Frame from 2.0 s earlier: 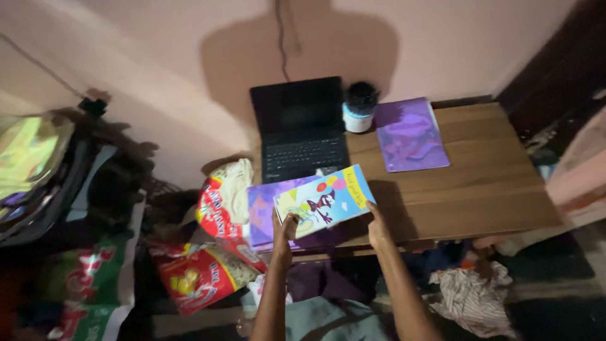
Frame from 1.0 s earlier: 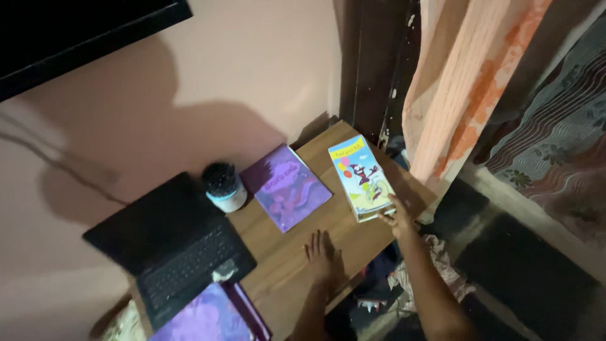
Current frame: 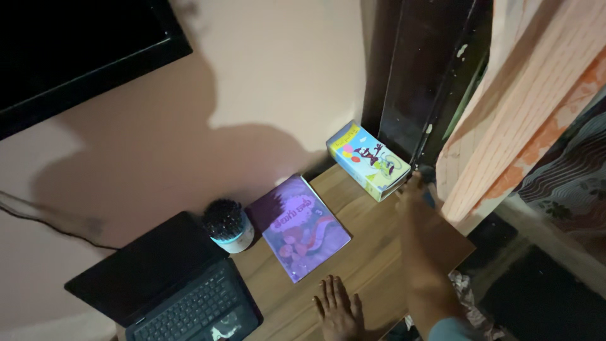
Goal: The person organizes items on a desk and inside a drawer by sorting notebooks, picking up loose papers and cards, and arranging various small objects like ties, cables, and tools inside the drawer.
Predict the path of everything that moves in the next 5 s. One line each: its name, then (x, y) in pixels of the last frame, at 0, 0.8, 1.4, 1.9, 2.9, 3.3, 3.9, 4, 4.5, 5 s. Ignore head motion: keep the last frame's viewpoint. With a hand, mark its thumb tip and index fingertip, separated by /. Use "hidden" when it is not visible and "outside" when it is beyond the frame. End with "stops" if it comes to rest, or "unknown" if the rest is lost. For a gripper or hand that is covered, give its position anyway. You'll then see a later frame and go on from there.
left hand: (355, 295)/(334, 277) (352, 305)/(338, 276) outside outside outside outside outside outside outside outside
right hand: (411, 168)/(410, 172) (355, 279)/(358, 259) outside/(196, 330) outside outside outside outside outside outside outside

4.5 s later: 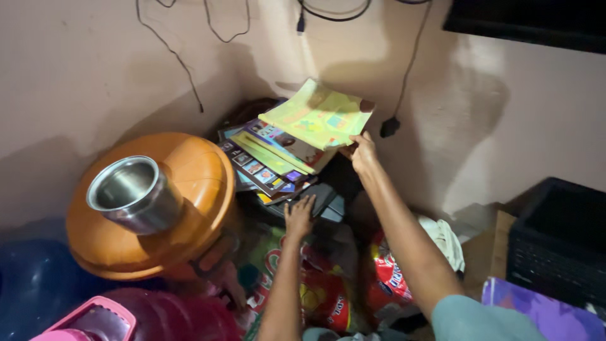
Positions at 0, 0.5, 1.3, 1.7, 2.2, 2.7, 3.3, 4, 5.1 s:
yellow-green textbook: (319, 115) (415, 202) outside outside outside outside outside outside outside
left hand: (318, 219)/(312, 195) (330, 203)/(333, 199) (479, 328)/(474, 316) (471, 329)/(462, 313) (528, 324)/(520, 312) outside outside outside outside
right hand: (351, 136)/(352, 128) (457, 224)/(452, 212) outside outside outside outside outside outside outside

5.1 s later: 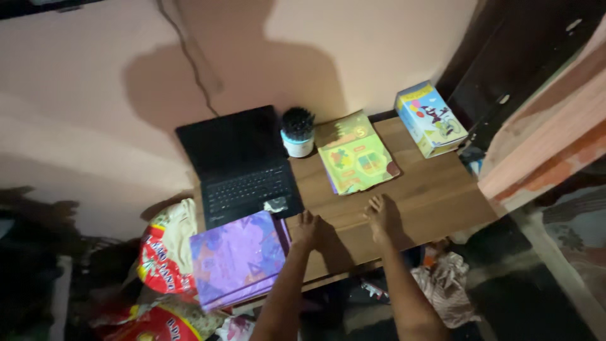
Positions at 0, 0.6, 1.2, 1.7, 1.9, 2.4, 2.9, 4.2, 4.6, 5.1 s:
purple book with floral cover: (239, 256) (239, 256) (240, 258) (242, 240) (245, 234) (286, 220) (333, 218) (344, 146) (334, 150) (334, 150)
left hand: (317, 249)/(316, 216) (234, 252)/(214, 245) (229, 262)/(210, 260) (264, 250)/(251, 243) (274, 242)/(261, 233) (288, 239)/(283, 229) (288, 256)/(281, 229) (289, 246)/(287, 226) (240, 239)/(223, 228) (232, 264)/(212, 263)
right hand: (369, 199)/(376, 192) (298, 235)/(300, 224) (290, 248)/(291, 231) (288, 247)/(291, 230) (291, 250)/(289, 233) (334, 230)/(327, 222) (360, 238)/(367, 224) (351, 181)/(358, 171) (291, 228)/(288, 219) (282, 241)/(287, 229)

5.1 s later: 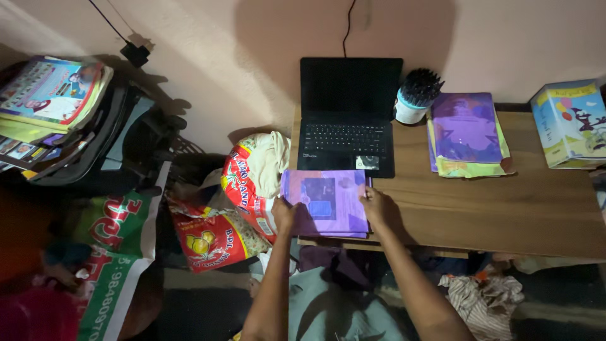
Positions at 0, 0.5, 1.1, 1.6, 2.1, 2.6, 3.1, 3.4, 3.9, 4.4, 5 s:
purple book with dark square picture: (324, 201) (352, 204) (473, 156) (471, 119) (472, 123) (472, 123) (472, 123) (472, 123) (472, 123) hidden hidden
purple book with dark square picture: hidden (302, 201) (302, 201) (302, 201) (302, 201) (325, 203) (308, 206) (328, 194) (451, 148) (464, 118) (472, 118)
left hand: (301, 202)/(284, 195) (328, 199)/(309, 183) (356, 200)/(350, 182) (356, 200)/(352, 182) (355, 201)/(353, 183) (296, 201)/(277, 189) (275, 206)/(265, 209) (290, 188)/(287, 180) (383, 206)/(385, 180) (377, 228)/(381, 195) (379, 211)/(385, 192)
right hand: (360, 197)/(366, 189) (374, 208)/(377, 196) (468, 186)/(477, 177) (457, 142)/(469, 141) (432, 176)/(440, 172) (367, 195)/(369, 189) (342, 197)/(346, 184) (362, 200)/(364, 190) (468, 176)/(479, 172) (460, 144)/(477, 143) (428, 175)/(442, 169)

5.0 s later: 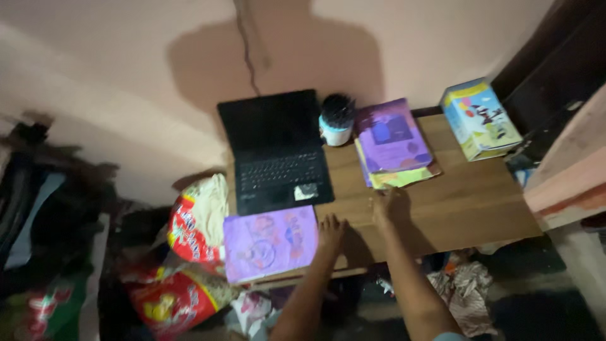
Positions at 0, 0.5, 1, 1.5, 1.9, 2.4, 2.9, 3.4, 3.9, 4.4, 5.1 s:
purple book with spinning wheel picture: (271, 242) (257, 255) (237, 258) (329, 202) (369, 211) (390, 136) (394, 134) stops
left hand: (341, 235)/(342, 214) (252, 245)/(229, 245) (216, 256)/(213, 251) (318, 234)/(312, 224) (323, 222)/(328, 226) (332, 234)/(334, 216) (335, 230)/(337, 214) (339, 227)/(339, 211) (287, 318)/(264, 303) (333, 314)/(316, 306) (371, 276)/(361, 270)
right hand: (376, 190)/(388, 182) (323, 224)/(324, 214) (304, 232)/(307, 221) (337, 229)/(342, 217) (390, 232)/(398, 216) (420, 153)/(426, 143) (416, 167)/(429, 157) (401, 204)/(412, 191) (386, 216)/(395, 193) (398, 228)/(380, 215) (396, 228)/(378, 210)

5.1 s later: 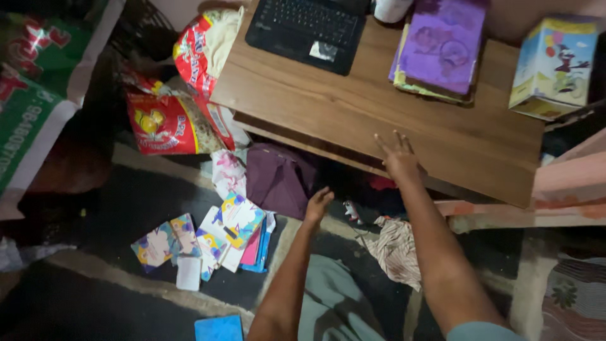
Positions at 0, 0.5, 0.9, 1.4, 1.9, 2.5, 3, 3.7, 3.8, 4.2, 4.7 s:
wooden desk drawer: hidden hidden hidden (431, 197) (431, 197) (435, 199) (434, 197) (432, 226) (425, 233) (421, 252) (426, 257)
left hand: (333, 194)/(328, 188) (334, 152)/(331, 153) (330, 164)/(327, 165) (310, 156)/(307, 160) (365, 193)/(361, 184) (402, 198)/(393, 179) (403, 199)/(398, 176) (378, 247)/(371, 225) (365, 258)/(364, 240) (355, 281)/(365, 278) (399, 250)/(407, 239)
right hand: (383, 162)/(375, 133) (382, 164)/(375, 137) (384, 160)/(380, 133) (375, 185)/(367, 157) (409, 198)/(409, 194) (432, 196)/(432, 194) (428, 195)/(429, 192) (414, 249)/(421, 237) (419, 260)/(419, 253) (406, 294)/(403, 286) (488, 320)/(490, 318)

